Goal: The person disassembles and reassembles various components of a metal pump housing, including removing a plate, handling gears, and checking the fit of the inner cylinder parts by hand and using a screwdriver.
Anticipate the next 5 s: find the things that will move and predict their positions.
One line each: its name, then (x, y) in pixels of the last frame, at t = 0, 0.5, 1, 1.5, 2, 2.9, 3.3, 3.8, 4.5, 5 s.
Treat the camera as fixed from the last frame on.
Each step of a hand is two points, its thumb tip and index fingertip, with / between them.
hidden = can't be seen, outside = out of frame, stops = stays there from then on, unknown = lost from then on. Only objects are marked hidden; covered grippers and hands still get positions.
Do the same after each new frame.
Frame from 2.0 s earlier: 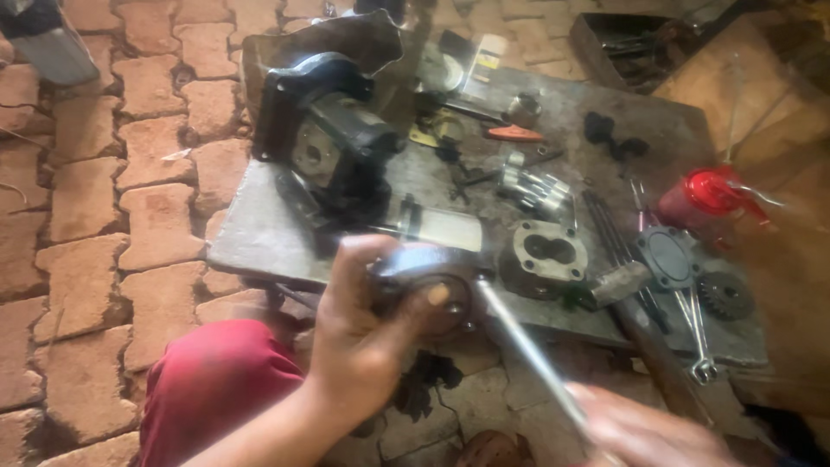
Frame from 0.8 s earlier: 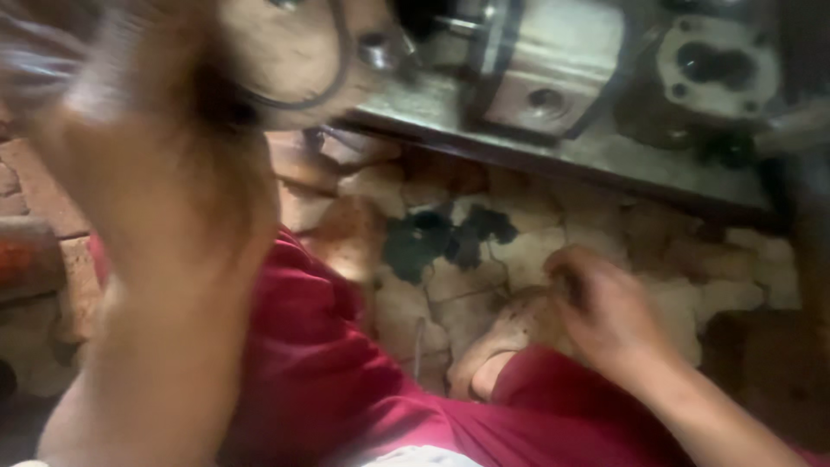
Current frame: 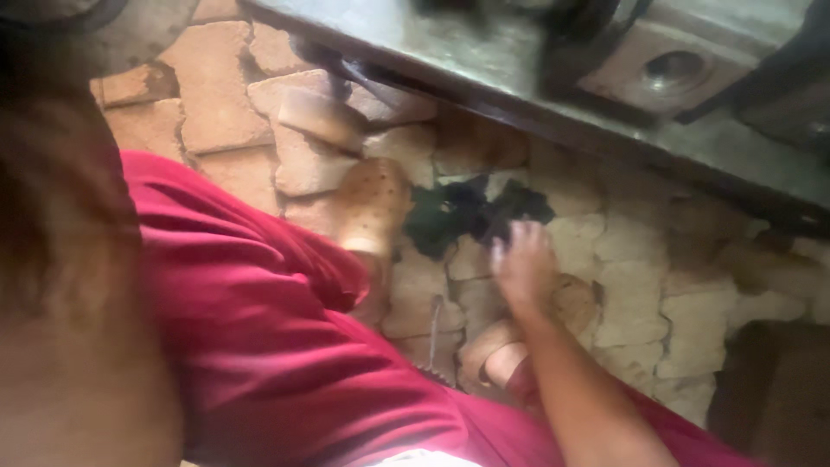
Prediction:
metal cover plate with oval seal: (104, 23) (116, 36) (129, 49) (141, 62) outside outside outside outside outside outside
left hand: (90, 88)/(28, 52) (33, 129)/outside outside outside outside outside outside outside outside outside
right hand: (495, 244)/(512, 221) (451, 218)/(460, 199) (454, 229)/(466, 199) (440, 249)/(441, 231) (438, 262)/(437, 249) (429, 285)/(428, 271) (427, 275)/(425, 268) (436, 260)/(440, 251) (439, 244)/(446, 241) (500, 233)/(481, 223)

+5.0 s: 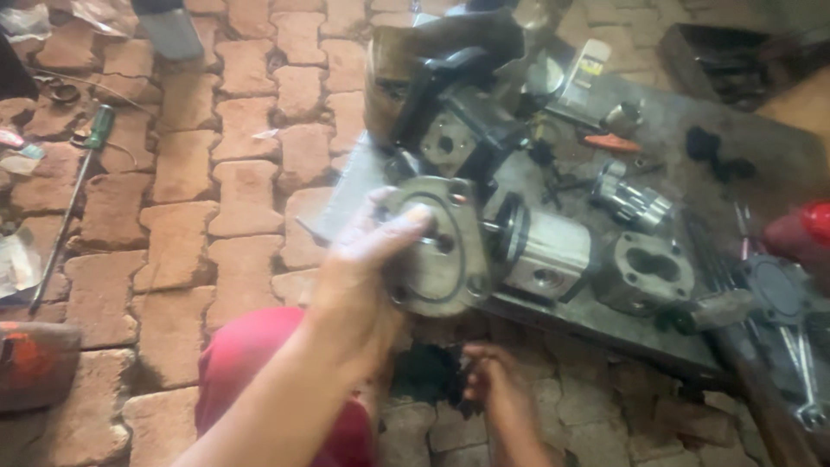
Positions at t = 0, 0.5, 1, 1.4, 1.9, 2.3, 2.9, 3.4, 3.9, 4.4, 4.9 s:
metal cover plate with oval seal: (434, 246) (572, 320) (642, 338) (631, 324) (623, 312) (633, 325) (614, 317) (590, 326) (592, 301) (572, 272) (563, 267)
silver pump body with shaft: (545, 253) (545, 253) (545, 253) (527, 238) (515, 253) (507, 256) (520, 248) (511, 252) (517, 248) (511, 246) (512, 241)
left hand: (418, 214)/(421, 190) (543, 295)/(545, 265) (583, 310)/(586, 284) (538, 283)/(569, 202) (519, 305)/(559, 230) (520, 311)/(550, 236) (524, 303)/(552, 233) (516, 312)/(554, 239) (529, 316)/(551, 240) (514, 305)/(551, 231) (527, 313)/(554, 227)
right hand: (487, 357)/(472, 350) (549, 366)/(541, 342) (578, 385)/(567, 343) (595, 372)/(579, 336) (592, 356)/(574, 332) (600, 360)/(582, 343) (589, 339)/(573, 334) (551, 343)/(542, 340) (546, 321)/(561, 314) (517, 307)/(556, 280) (512, 311)/(547, 274)

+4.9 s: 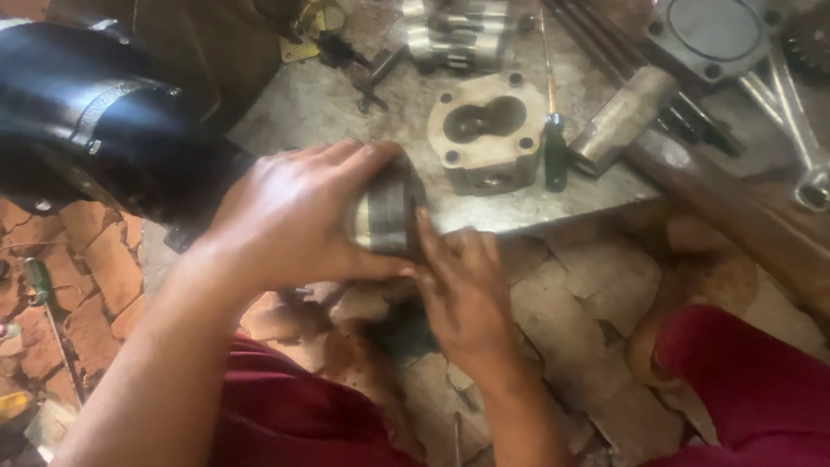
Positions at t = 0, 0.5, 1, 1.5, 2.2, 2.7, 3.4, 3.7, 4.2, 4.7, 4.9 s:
small steel dowel pin: hidden hidden hidden hidden (462, 277) (434, 248) (414, 249) (416, 252) (415, 254) (411, 247) (414, 245)
left hand: (409, 282)/(393, 144) (396, 277)/(389, 148) (394, 278)/(389, 147) (395, 282)/(390, 155) (394, 290)/(389, 153) (396, 285)/(391, 152) (396, 286)/(391, 154) (394, 283)/(393, 157) (405, 286)/(389, 156) (400, 286)/(394, 154) (392, 284)/(395, 156)
right hand: (414, 273)/(419, 210) (419, 279)/(431, 224) (483, 249)/(477, 233) (480, 312)/(472, 298) (465, 288)/(454, 236) (439, 266)/(448, 241) (418, 265)/(422, 256) (417, 269)/(418, 259) (414, 278)/(415, 259) (416, 260)/(419, 250) (420, 265)/(424, 239)

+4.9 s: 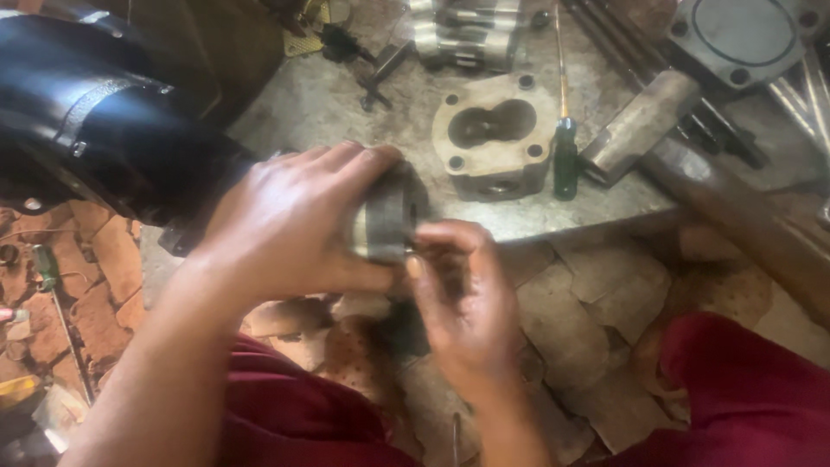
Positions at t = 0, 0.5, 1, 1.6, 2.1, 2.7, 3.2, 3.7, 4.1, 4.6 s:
metal cover plate with oval seal: (399, 214) (399, 214) (399, 214) (399, 214) (399, 214) (403, 215) (397, 197) (404, 179) (402, 179) (403, 186)
silver pump body with shaft: (327, 218) (327, 218) (327, 218) (327, 218) (327, 218) (337, 224) (329, 212) (341, 206) stops
small green and yellow screwdriver: (565, 119) (565, 119) (565, 119) (565, 119) (565, 119) (576, 164) (601, 250) (548, 313) (553, 289) (561, 265)
small steel dowel pin: (411, 248) (411, 251) (412, 247) hidden hidden hidden hidden hidden (407, 217) (407, 217)
left hand: (389, 287)/(394, 154) (399, 291)/(391, 152) (401, 287)/(395, 157) (396, 282)/(395, 149) (400, 289)/(389, 153) (402, 284)/(397, 149) (403, 264)/(388, 128) (406, 243)/(380, 122) (406, 239)/(381, 130) (404, 253)/(392, 122)
right hand: (417, 268)/(422, 242) (408, 270)/(410, 250) (404, 264)/(411, 246) (415, 261)/(415, 245) (526, 197)/(540, 186) (553, 200)/(598, 170) (615, 273)/(622, 252) (563, 334)/(567, 315) (568, 313)/(569, 289) (586, 282)/(574, 260)

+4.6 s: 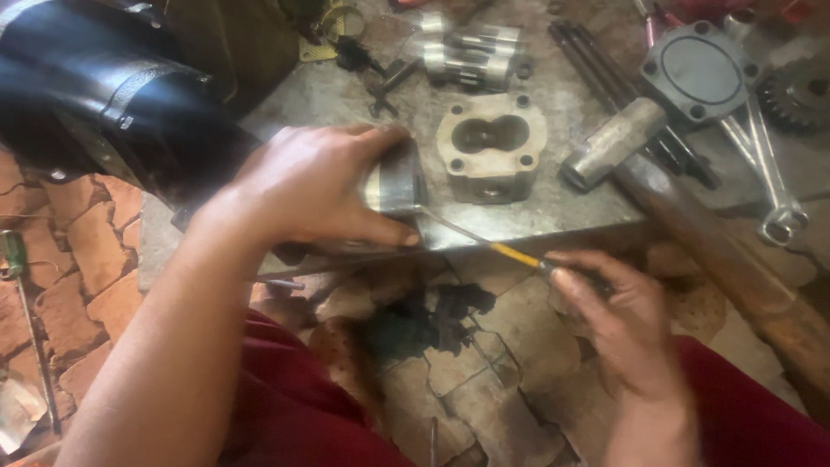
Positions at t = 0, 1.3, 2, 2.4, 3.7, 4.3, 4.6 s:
small green and yellow screwdriver: (541, 265) (634, 225) (652, 124) (610, 60) (604, 42) stops
left hand: (405, 241)/(401, 122) (403, 241)/(399, 121) (405, 241)/(396, 126) (406, 246)/(398, 125) (417, 246)/(411, 136) (412, 252)/(405, 133) (416, 255)/(405, 137)
right hand: (560, 281)/(551, 262) (644, 251)/(647, 235) (640, 126)/(679, 120) (606, 92)/(621, 58) (479, 230)/(481, 213) (492, 210)/(536, 84) (505, 191)/(507, 74)

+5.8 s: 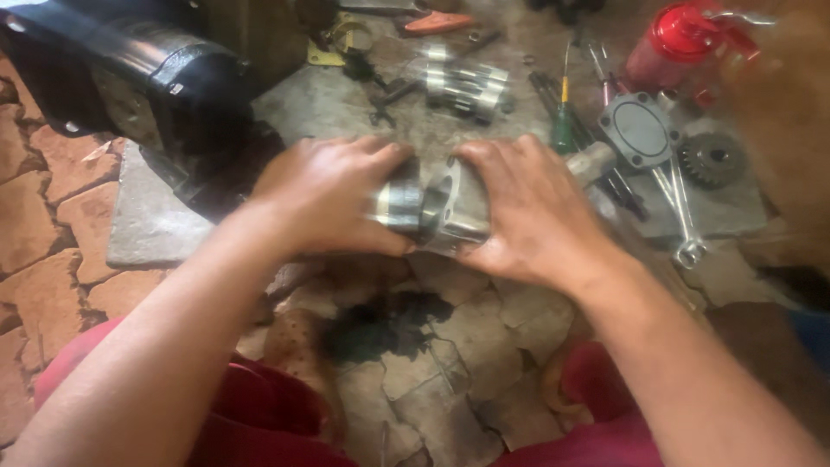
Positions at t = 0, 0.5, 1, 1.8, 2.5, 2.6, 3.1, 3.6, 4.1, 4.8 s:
gear housing with figure-eight bore: (460, 205) (449, 207) (461, 205) (454, 201) (453, 202) (452, 203) (455, 203) (474, 195) (487, 190) (482, 189)
left hand: (402, 259)/(402, 146) (403, 256)/(406, 148) (403, 260)/(399, 148) (397, 264)/(394, 153) (406, 263)/(399, 151) (410, 264)/(405, 145) (408, 263)/(405, 147) (401, 261)/(395, 153) (391, 249)/(382, 161) (392, 249)/(387, 153)
right hand: (463, 257)/(459, 149) (461, 260)/(444, 158) (464, 258)/(445, 160) (455, 251)/(435, 156) (455, 254)/(437, 157) (455, 253)/(438, 157) (455, 254)/(440, 158) (488, 241)/(483, 147) (507, 233)/(504, 144) (503, 233)/(499, 140)

